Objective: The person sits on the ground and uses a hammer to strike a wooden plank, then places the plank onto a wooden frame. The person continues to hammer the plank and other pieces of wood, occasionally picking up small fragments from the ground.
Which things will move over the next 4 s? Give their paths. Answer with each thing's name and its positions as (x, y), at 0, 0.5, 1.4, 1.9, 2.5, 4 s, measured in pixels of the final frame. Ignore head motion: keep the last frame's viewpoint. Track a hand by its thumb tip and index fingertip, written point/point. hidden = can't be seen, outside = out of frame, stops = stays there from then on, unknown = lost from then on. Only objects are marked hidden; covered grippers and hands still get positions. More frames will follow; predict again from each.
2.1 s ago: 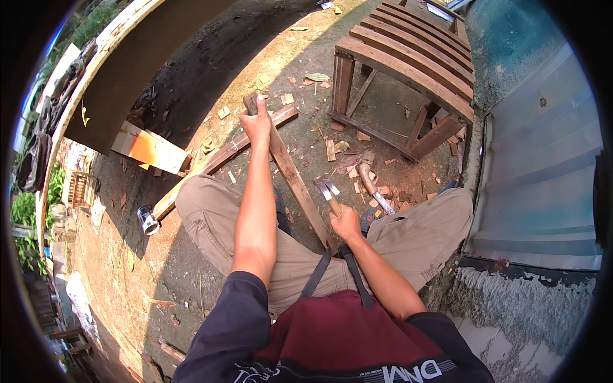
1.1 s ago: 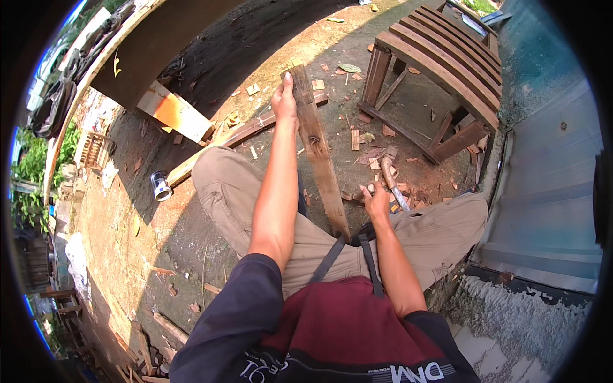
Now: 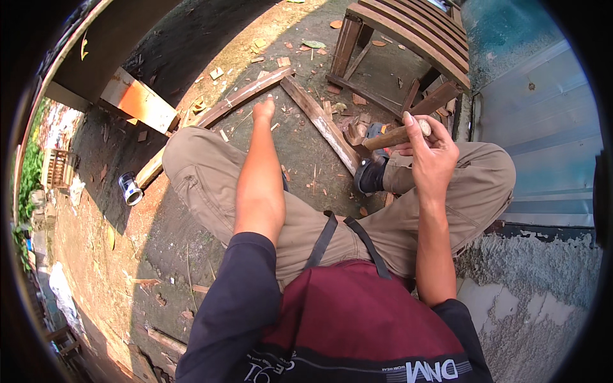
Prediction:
claw hammer with wooden handle: (381, 140) (388, 59) (348, 90) (339, 88) (320, 89) (346, 89)
left hand: (271, 94)/(262, 107) (270, 117)/(266, 128) (305, 124)/(300, 121) (328, 138)/(331, 124) (289, 119)/(284, 114) (326, 120)/(326, 121)
right hand: (412, 117)/(413, 118) (412, 26)/(413, 28) (336, 116)/(345, 116) (333, 127)/(334, 114) (314, 114)/(323, 121) (355, 121)/(366, 115)

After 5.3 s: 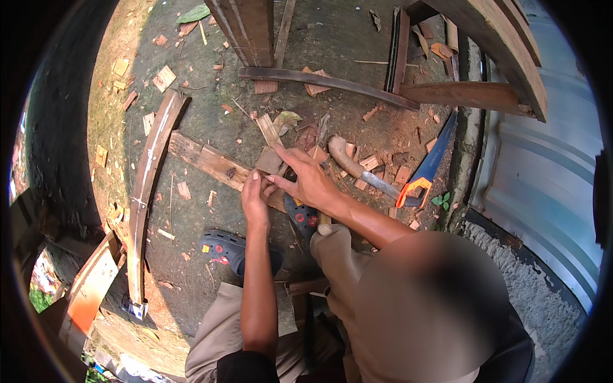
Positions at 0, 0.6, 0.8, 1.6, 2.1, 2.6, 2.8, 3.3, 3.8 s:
claw hammer with wooden handle: (325, 219) (325, 219) (309, 204) (179, 211) (158, 211) (172, 224) hidden hidden hidden
small square wood block: (270, 161) (264, 188) (245, 186) (246, 183) hidden hidden hidden hidden hidden
left hand: (258, 172)/(264, 166) (261, 190)/(259, 186) (244, 190)/(243, 187) (240, 185)/(240, 186) (234, 191)/(240, 187) (167, 214)/(182, 178) (180, 200)/(194, 169) (180, 204)/(198, 166) (185, 213)/(207, 171)
right hand: (275, 180)/(277, 144) (347, 214)/(322, 184) (323, 216)/(314, 199) (227, 180)/(242, 184) (188, 196)/(198, 190) (173, 195)/(192, 191) (165, 190)/(185, 200) (181, 188)/(193, 193) (187, 194)/(200, 201)

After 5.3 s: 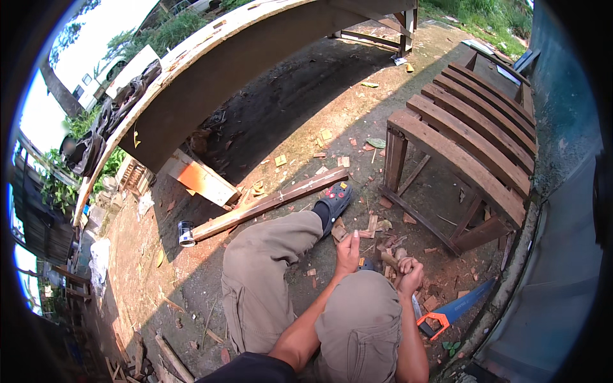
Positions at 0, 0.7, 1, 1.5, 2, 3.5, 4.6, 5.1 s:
claw hammer with wooden handle: (393, 260) (376, 243) (364, 239) (304, 217) (269, 238) (295, 203) (380, 258) (390, 242)
thin metal nail: hidden hidden hidden hidden hidden (257, 241) (299, 209) (297, 197)
left hand: (349, 230)/(364, 235) (295, 251)/(302, 253) (302, 244)/(311, 244) (261, 231)/(272, 225) (245, 233)/(261, 229) (247, 237)/(252, 228) (289, 198)/(297, 189) (288, 200)/(296, 186)
right hand: (415, 259)/(409, 272) (418, 228)/(416, 245) (404, 225)/(405, 244) (346, 172)/(360, 204) (311, 200)/(326, 231) (337, 154)/(341, 180) (375, 259)/(378, 255) (381, 247)/(388, 247)

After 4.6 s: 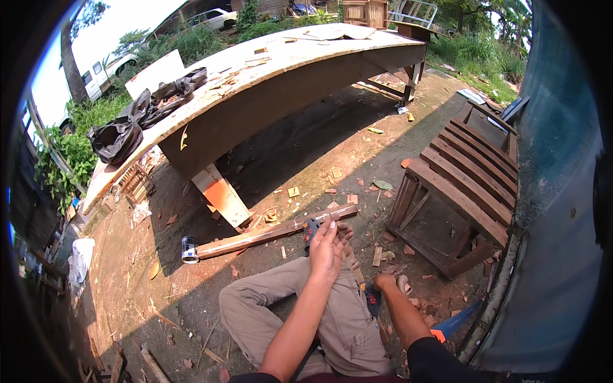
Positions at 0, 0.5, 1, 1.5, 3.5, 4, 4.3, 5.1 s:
claw hammer with wooden handle: (377, 285) (389, 269) (466, 240) (445, 294) (488, 230) stops
thin metal nail: (336, 235) (340, 224) (375, 199) (459, 211) (472, 217) stops
left hand: (329, 225)/(334, 218) (335, 225)/(338, 215) (373, 213)/(377, 207) (454, 210)/(452, 205) (471, 220)/(473, 216) stops
right hand: (374, 286)/(375, 283) (382, 274)/(387, 274) (456, 247)/(446, 252) (434, 294)/(431, 299) (482, 235)/(486, 242) stops

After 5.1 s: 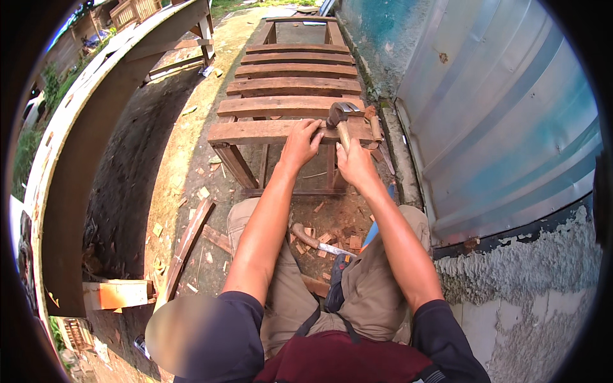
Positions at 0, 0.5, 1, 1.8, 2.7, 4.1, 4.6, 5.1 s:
claw hammer with wooden handle: (343, 132) (345, 126) (354, 114) (346, 136) (355, 114) (373, 186) (354, 247) (365, 170)
left hand: (322, 133)/(321, 123) (322, 142)/(319, 125) (323, 142)/(320, 126) (323, 142)/(320, 124) (321, 144)/(318, 124) (318, 148)/(324, 121) (305, 143)/(316, 116) (316, 140)/(318, 115)
right hand: (338, 144)/(349, 149) (339, 139)/(349, 142) (344, 126)/(355, 129) (345, 148)/(355, 150) (346, 125)/(354, 128) (365, 195)/(369, 205) (346, 223)/(348, 243) (355, 183)/(362, 191)

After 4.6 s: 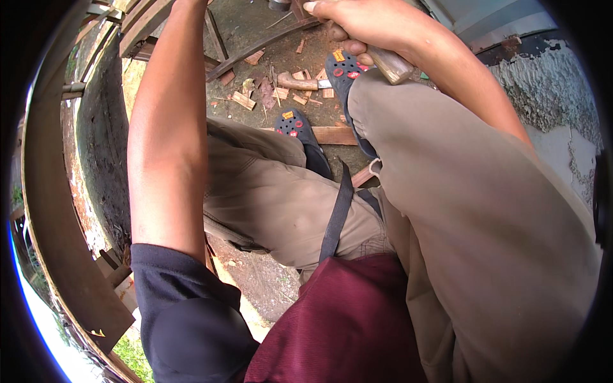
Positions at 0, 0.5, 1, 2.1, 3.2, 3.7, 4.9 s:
claw hammer with wooden handle: (350, 34) outside outside outside outside outside outside
right hand: outside/(337, 32) outside outside outside outside outside outside

